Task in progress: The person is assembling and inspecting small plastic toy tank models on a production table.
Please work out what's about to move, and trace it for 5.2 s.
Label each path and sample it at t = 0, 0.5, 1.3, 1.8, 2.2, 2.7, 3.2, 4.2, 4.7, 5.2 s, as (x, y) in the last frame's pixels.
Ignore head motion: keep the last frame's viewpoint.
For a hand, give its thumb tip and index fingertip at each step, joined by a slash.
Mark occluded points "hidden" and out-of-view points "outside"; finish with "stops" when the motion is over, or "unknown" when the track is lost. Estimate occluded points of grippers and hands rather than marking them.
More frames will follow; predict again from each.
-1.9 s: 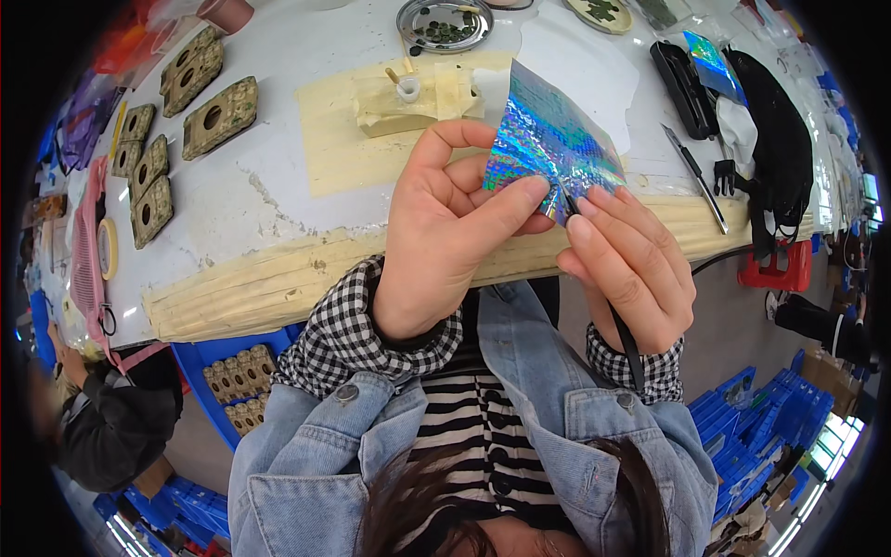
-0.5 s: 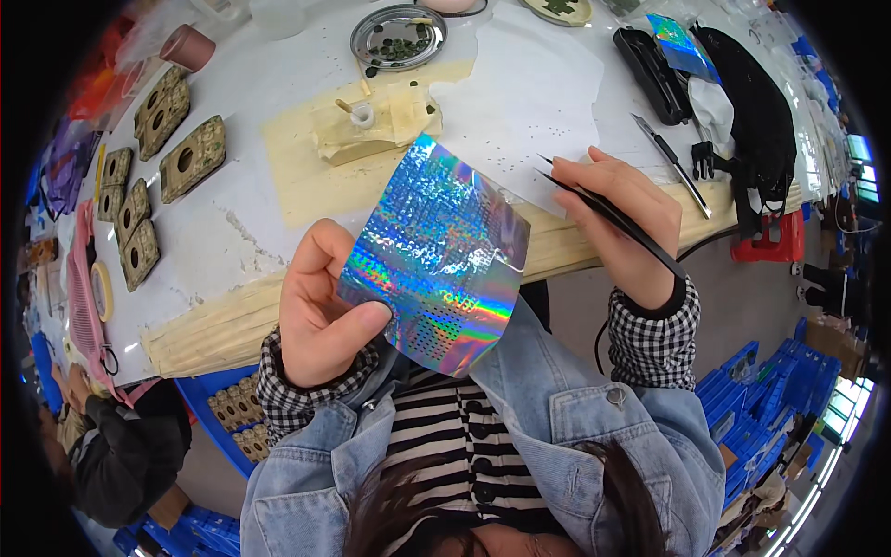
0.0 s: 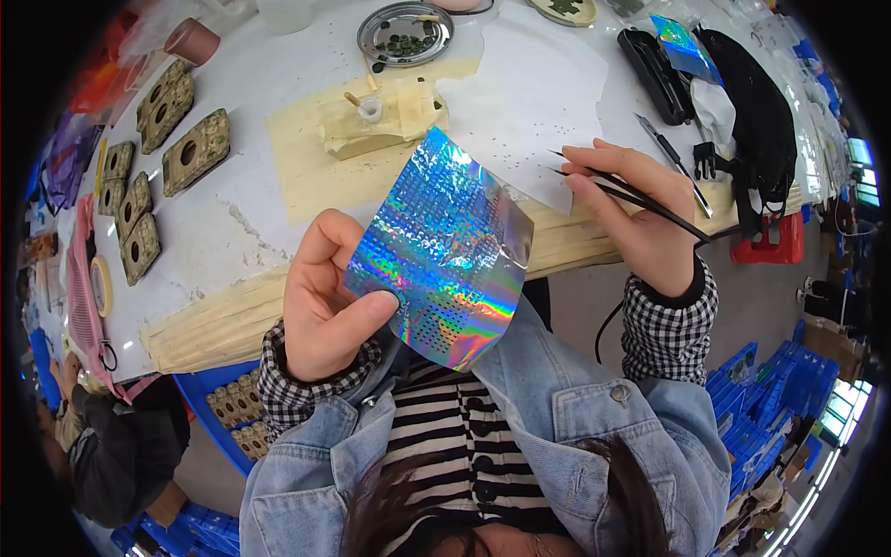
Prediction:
blue holographic sticker sheet: (444, 248) (468, 242) (455, 202) (454, 205) (454, 204) (461, 203) (462, 205) (457, 209) (453, 207) hidden
black tweezers: (635, 196) (618, 324) (556, 369) (555, 366) (556, 366) (564, 356) (575, 350) (564, 359) stops
left hand: (391, 299)/(364, 254) (432, 292)/(408, 225) (449, 280)/(409, 235) (448, 281)/(405, 234) (451, 279)/(406, 235) (450, 279)/(404, 234) (450, 279)/(401, 238) (446, 277)/(392, 242) (444, 275)/(391, 241) unknown
right hand: (581, 182)/(578, 153) (554, 330)/(574, 269) (496, 342)/(495, 311) (497, 337)/(491, 306) (497, 335)/(493, 301) (502, 335)/(500, 298) (506, 333)/(504, 290) (498, 338)/(494, 302) unknown

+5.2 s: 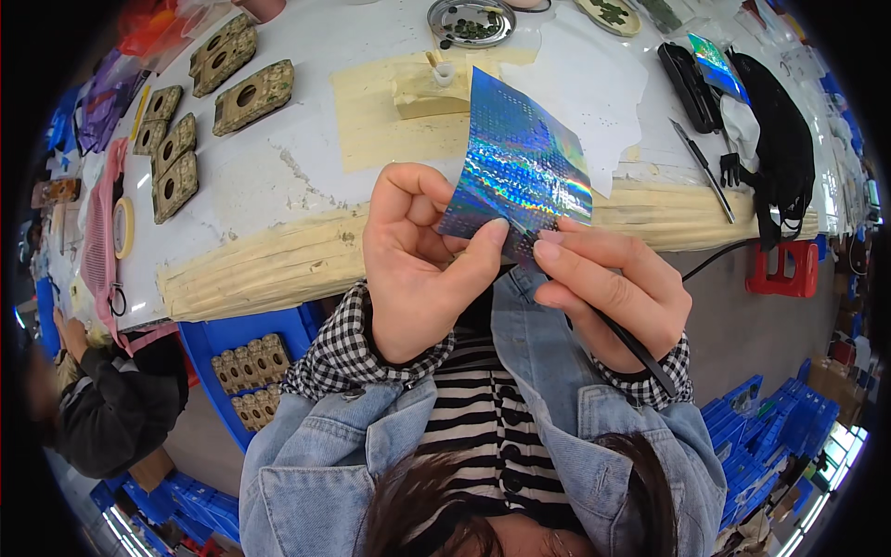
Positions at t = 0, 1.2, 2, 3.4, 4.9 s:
blue holographic sticker sheet: hidden hidden (511, 168) (508, 164) (498, 187)
black tweezers: (601, 313) (597, 313) (600, 313) (597, 310) (666, 158)
right hand: (539, 295)/(544, 251) (541, 294)/(540, 251) (540, 292)/(545, 247) (535, 291)/(538, 250) (619, 159)/(613, 134)

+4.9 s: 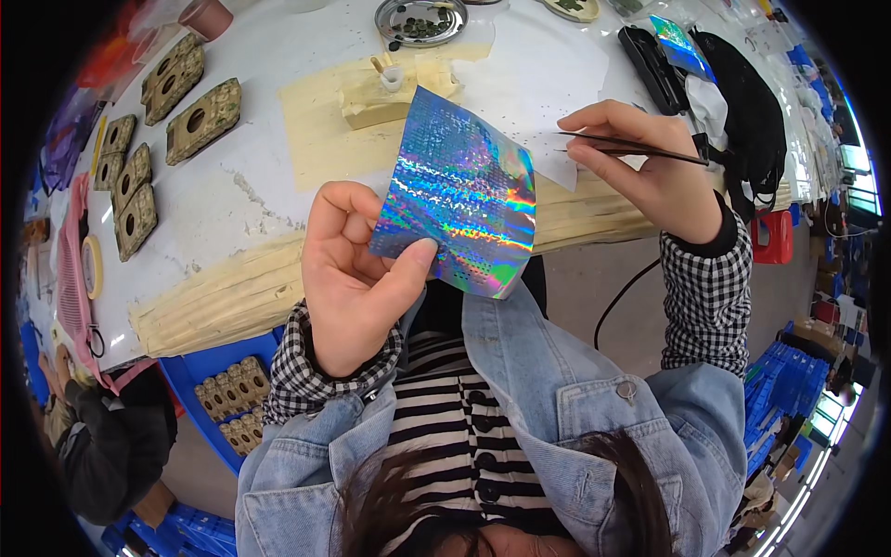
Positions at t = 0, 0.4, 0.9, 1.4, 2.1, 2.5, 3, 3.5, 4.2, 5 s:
blue holographic sticker sheet: (458, 194) (459, 195) (458, 195) (461, 201) (457, 181) (461, 187) (456, 186) (453, 188) (449, 181) (446, 180)
black tweezers: (633, 146) (634, 172) (646, 165) (704, 210) (554, 316) (552, 317) (552, 311) (546, 311) (543, 315) (530, 330)
left hand: (425, 247)/(382, 209) (424, 249)/(380, 210) (424, 249)/(380, 210) (423, 250)/(385, 197) (434, 254)/(390, 214) (430, 245)/(389, 199) (435, 245)/(391, 187) (433, 245)/(384, 192) (427, 248)/(377, 211) (422, 238)/(372, 207)
right hand: (584, 151)/(576, 126) (582, 161)/(585, 152) (598, 164)/(599, 160) (683, 197)/(661, 145) (498, 307)/(488, 262) (491, 301)/(478, 259) (491, 296)/(476, 252) (486, 296)/(472, 254) (482, 297)/(467, 256) (474, 303)/(461, 267)

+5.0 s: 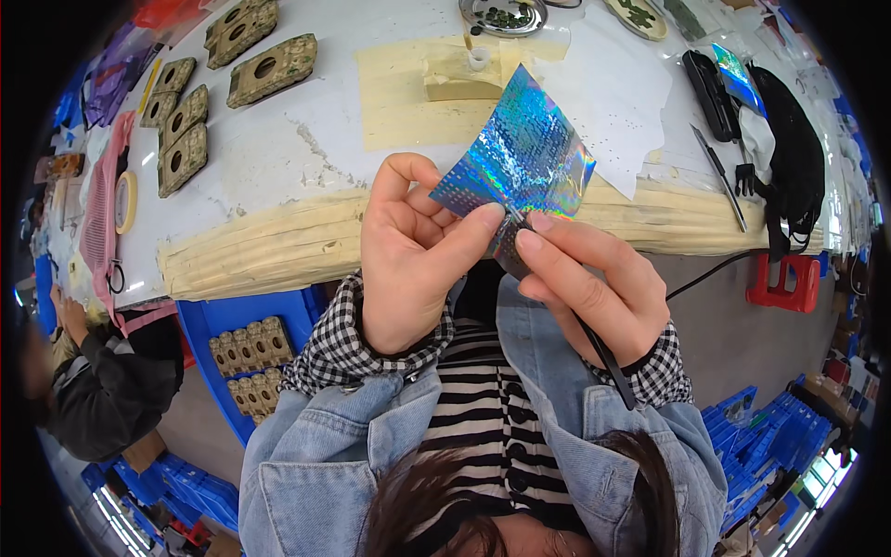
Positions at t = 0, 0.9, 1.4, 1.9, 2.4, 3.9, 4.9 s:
left hand: (487, 213)/(442, 175) (488, 213)/(444, 177) (487, 214)/(437, 187) (488, 213)/(430, 192) (480, 217)/(416, 201) (484, 210)/(435, 190) (484, 212)/(428, 190)

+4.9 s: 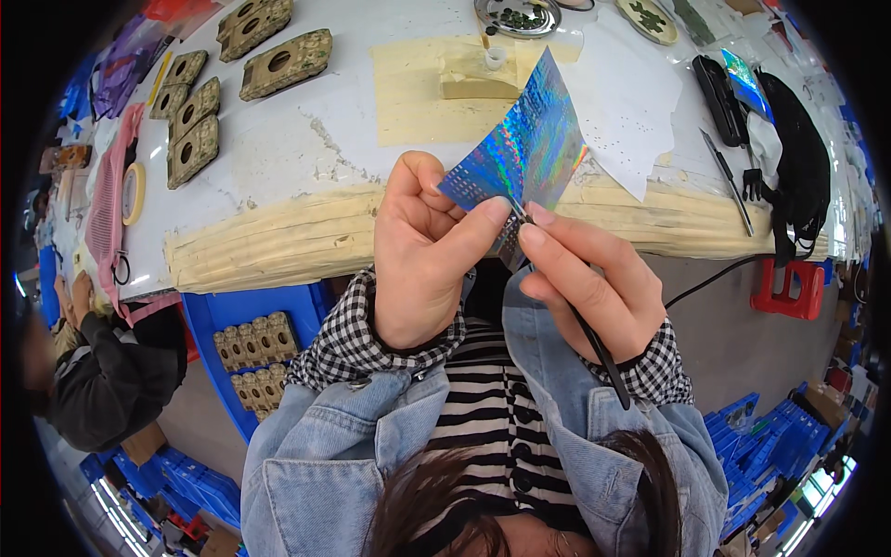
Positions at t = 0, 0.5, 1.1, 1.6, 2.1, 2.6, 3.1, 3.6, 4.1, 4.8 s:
blue holographic sticker sheet: (519, 153) (517, 153) (518, 153) (518, 153) (517, 153) (518, 154) (500, 187) (501, 184) (497, 186) (511, 179)
black tweezers: (576, 313) (606, 282) (610, 266) (612, 259) (614, 253) (619, 232) (714, 169) (698, 147) (700, 137) (711, 238)
left hand: (497, 209)/(442, 186) (493, 206)/(439, 185) (492, 204)/(439, 184) (492, 205)/(439, 184) (492, 204)/(439, 184) (493, 201)/(443, 179) (452, 206)/(407, 190) (451, 207)/(404, 189) (449, 208)/(403, 190) (460, 208)/(423, 163)
right hand: (527, 279)/(525, 235) (545, 268)/(546, 221) (552, 253)/(549, 215) (558, 248)/(548, 214) (561, 240)/(551, 206) (601, 219)/(561, 194) (698, 147)/(659, 150) (654, 133)/(645, 145) (653, 125)/(651, 148) (696, 212)/(671, 185)

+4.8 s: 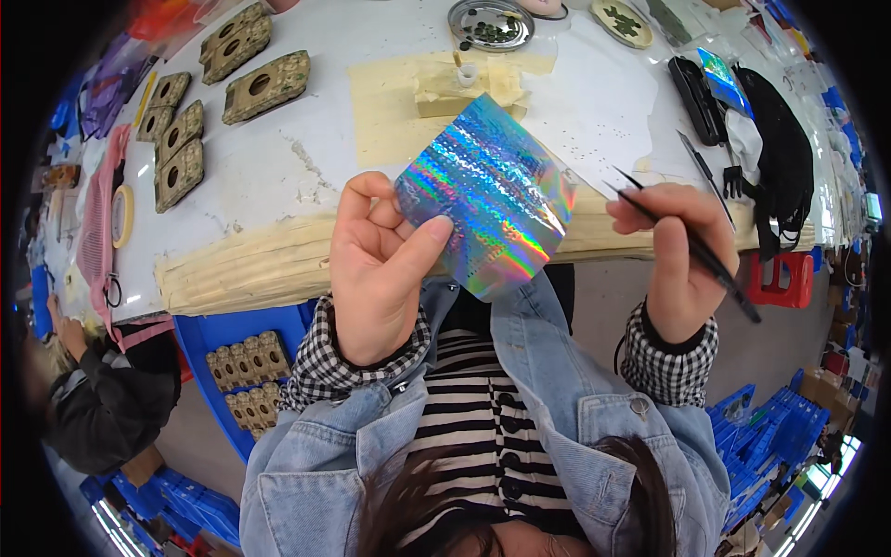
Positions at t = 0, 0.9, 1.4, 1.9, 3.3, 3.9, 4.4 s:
blue holographic sticker sheet: (487, 195) (319, 188) (319, 178) (349, 188) (365, 183) stops
black tweezers: (689, 241) (672, 253) (634, 245) (473, 274) (478, 289) stops
left hand: (438, 226)/(401, 184) (281, 235)/(284, 212) (290, 232)/(307, 198) (366, 237)/(348, 209) (362, 232)/(363, 202) (385, 241)/(339, 194) (378, 237)/(338, 200)
right hand: (672, 216)/(646, 190) (669, 235)/(647, 221) (665, 307)/(607, 235) (454, 342)/(435, 228) (432, 284)/(405, 246) (432, 266)/(408, 240) (438, 266)/(409, 238)

